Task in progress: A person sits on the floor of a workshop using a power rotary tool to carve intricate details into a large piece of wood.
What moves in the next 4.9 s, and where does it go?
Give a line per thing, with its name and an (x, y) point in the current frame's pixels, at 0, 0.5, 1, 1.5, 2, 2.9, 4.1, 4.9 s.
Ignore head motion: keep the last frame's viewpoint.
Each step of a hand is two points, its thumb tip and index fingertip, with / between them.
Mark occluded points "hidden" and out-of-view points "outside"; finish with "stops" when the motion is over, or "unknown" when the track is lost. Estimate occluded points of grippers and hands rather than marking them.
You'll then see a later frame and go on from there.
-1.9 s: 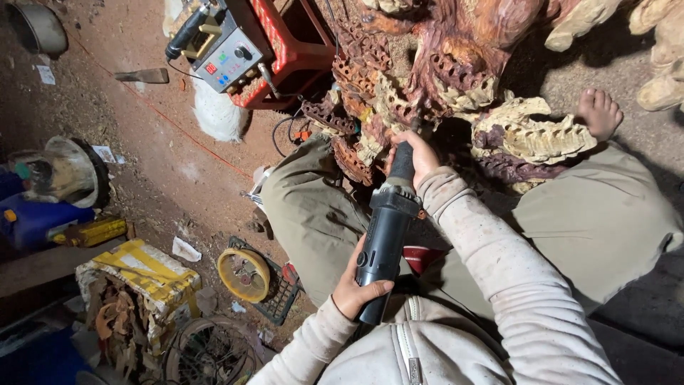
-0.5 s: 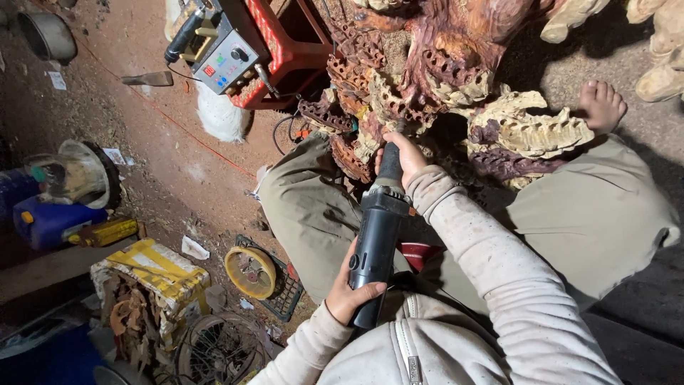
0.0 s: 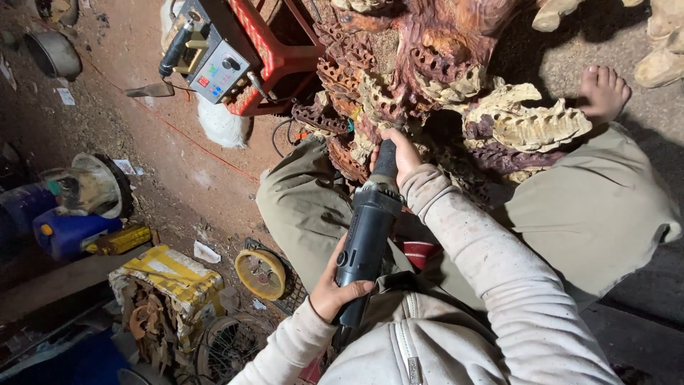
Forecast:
left hand: (369, 290)/(350, 233) (371, 290)/(351, 233) (372, 284)/(354, 229) (375, 285)/(354, 232) (376, 287)/(354, 233) (378, 293)/(355, 238) (385, 298)/(359, 240) (369, 289)/(348, 231)

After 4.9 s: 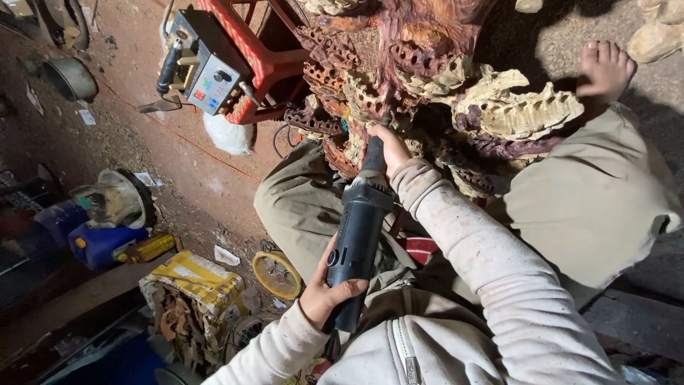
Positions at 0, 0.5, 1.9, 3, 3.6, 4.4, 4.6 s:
black electric rotary carving tool: (358, 233) (363, 221) (407, 265) (409, 249) (405, 247) (334, 237) (333, 228)
left hand: (362, 290)/(341, 233) (370, 277)/(346, 222) (428, 346)/(414, 348) (428, 319)/(430, 324) (424, 309)/(428, 312) (314, 306)/(287, 273) (320, 300)/(289, 266)
right hand: (370, 129)/(368, 135) (371, 122)/(366, 129) (400, 166)/(389, 167) (390, 154)/(366, 157) (384, 154)/(361, 156) (391, 138)/(388, 140) (388, 135)/(381, 140)

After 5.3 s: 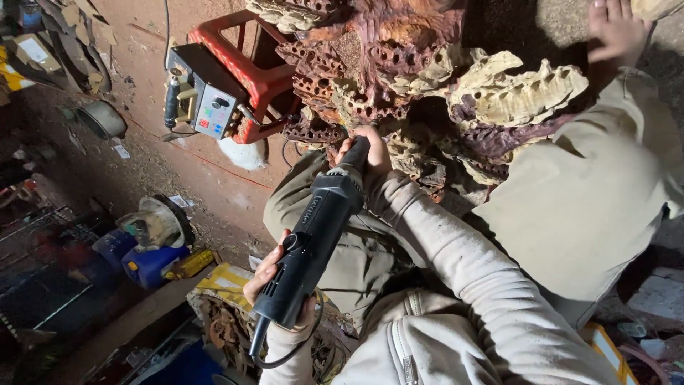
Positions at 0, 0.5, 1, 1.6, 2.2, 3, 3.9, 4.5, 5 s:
black electric rotary carving tool: (316, 229) (313, 234) (315, 237) (315, 236) (322, 245) (348, 248) (366, 228) (353, 233) (358, 229)
left hand: (311, 295)/(271, 271) (308, 302)/(269, 280) (314, 308)/(271, 289) (317, 303)/(274, 284) (328, 313)/(284, 303) (343, 329)/(311, 305) (374, 305)/(335, 283) (366, 303)/(323, 282) (372, 296)/(328, 281)
right hand: (359, 129)/(353, 136) (355, 132)/(351, 137) (350, 133)/(346, 136) (353, 134)/(348, 143) (349, 137)/(347, 144) (363, 141)/(355, 146) (384, 117)/(374, 126) (377, 126)/(369, 126) (380, 126)/(364, 123)

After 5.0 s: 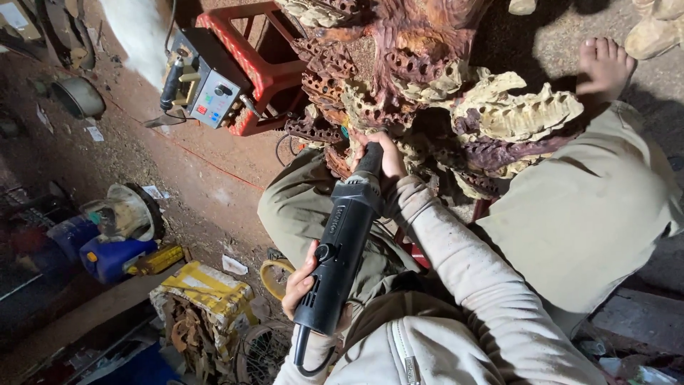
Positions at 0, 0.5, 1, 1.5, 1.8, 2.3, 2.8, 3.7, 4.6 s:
left hand: (349, 300)/(307, 282) (343, 309)/(303, 290) (347, 306)/(305, 288) (343, 305)/(301, 286) (343, 305)/(301, 287) (346, 299)/(304, 281) (355, 296)/(312, 277) (357, 307)/(314, 285) (352, 295)/(316, 270)
right hand: (371, 137)/(357, 132) (367, 140)/(364, 138) (367, 136)/(360, 137) (368, 136)/(361, 134) (366, 132)/(361, 135) (368, 132)/(362, 137) (370, 127)/(365, 132) (370, 128)/(363, 135) (376, 124)/(369, 129)

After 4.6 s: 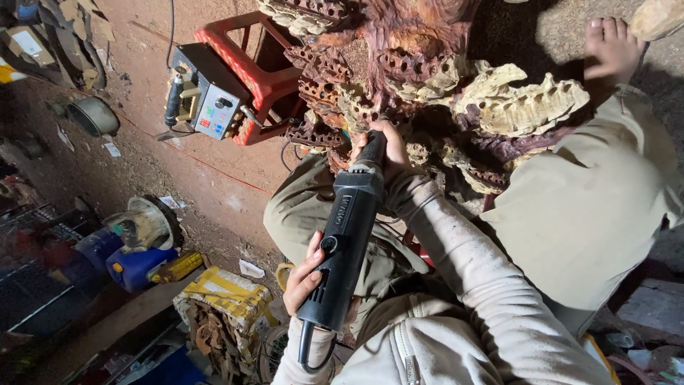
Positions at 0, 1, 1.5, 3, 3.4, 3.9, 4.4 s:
black electric rotary carving tool: (345, 227) (347, 249) (347, 245) (332, 247) (340, 243) (332, 239) (329, 227)
left hand: (353, 299)/(315, 276) (358, 322)/(315, 306) (358, 318)/(319, 298) (339, 326)/(293, 302) (353, 315)/(309, 298) (342, 308)/(297, 292) (333, 295)/(292, 273)
right hand: (373, 125)/(367, 130) (371, 144)/(358, 138) (371, 139)/(363, 140) (368, 139)/(356, 130) (365, 140)/(358, 138) (365, 137)/(360, 137) (368, 132)/(362, 132)

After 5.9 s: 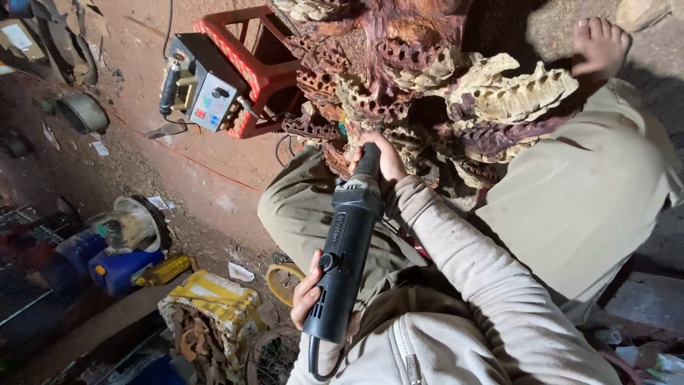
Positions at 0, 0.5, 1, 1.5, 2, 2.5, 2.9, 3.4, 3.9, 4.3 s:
black electric rotary carving tool: (345, 240) (343, 232) (343, 227) (342, 227) (340, 225) (337, 232) (339, 230) (341, 229) (346, 231) (352, 229)
left hand: (361, 311)/(316, 292) (356, 303)/(312, 280) (355, 295)/(312, 271) (355, 294)/(310, 273) (350, 294)/(306, 271) (355, 301)/(305, 279) (351, 297)/(307, 277) (352, 297)/(309, 276) (354, 298)/(312, 279) (365, 300)/(323, 279)
right hand: (367, 135)/(363, 141) (371, 134)/(365, 135) (372, 129)/(366, 133) (369, 130)/(366, 135) (368, 131)/(363, 137) (365, 132)/(353, 126) (366, 133)/(360, 133) stops

